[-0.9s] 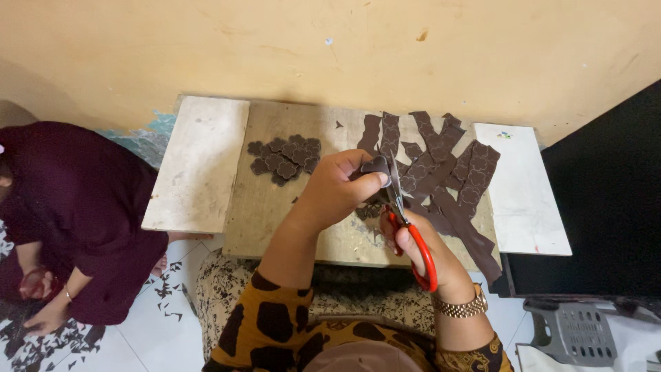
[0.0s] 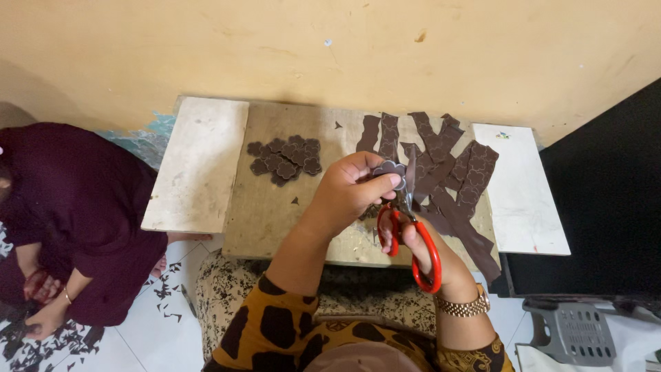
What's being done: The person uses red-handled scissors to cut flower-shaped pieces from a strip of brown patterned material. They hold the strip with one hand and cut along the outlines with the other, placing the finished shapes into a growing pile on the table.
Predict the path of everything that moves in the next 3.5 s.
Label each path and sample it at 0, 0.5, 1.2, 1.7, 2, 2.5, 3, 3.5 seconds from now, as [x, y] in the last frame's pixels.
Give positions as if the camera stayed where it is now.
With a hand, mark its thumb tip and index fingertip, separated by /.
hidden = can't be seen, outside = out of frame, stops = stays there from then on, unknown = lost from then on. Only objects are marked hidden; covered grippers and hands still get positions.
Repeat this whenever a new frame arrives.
right hand: [414, 229]/[391, 245] [416, 223]/[394, 233] [411, 216]/[389, 231] [423, 226]/[394, 240] [412, 230]/[396, 237] [407, 215]/[399, 234] [404, 224]/[395, 235] [398, 228]/[394, 229]

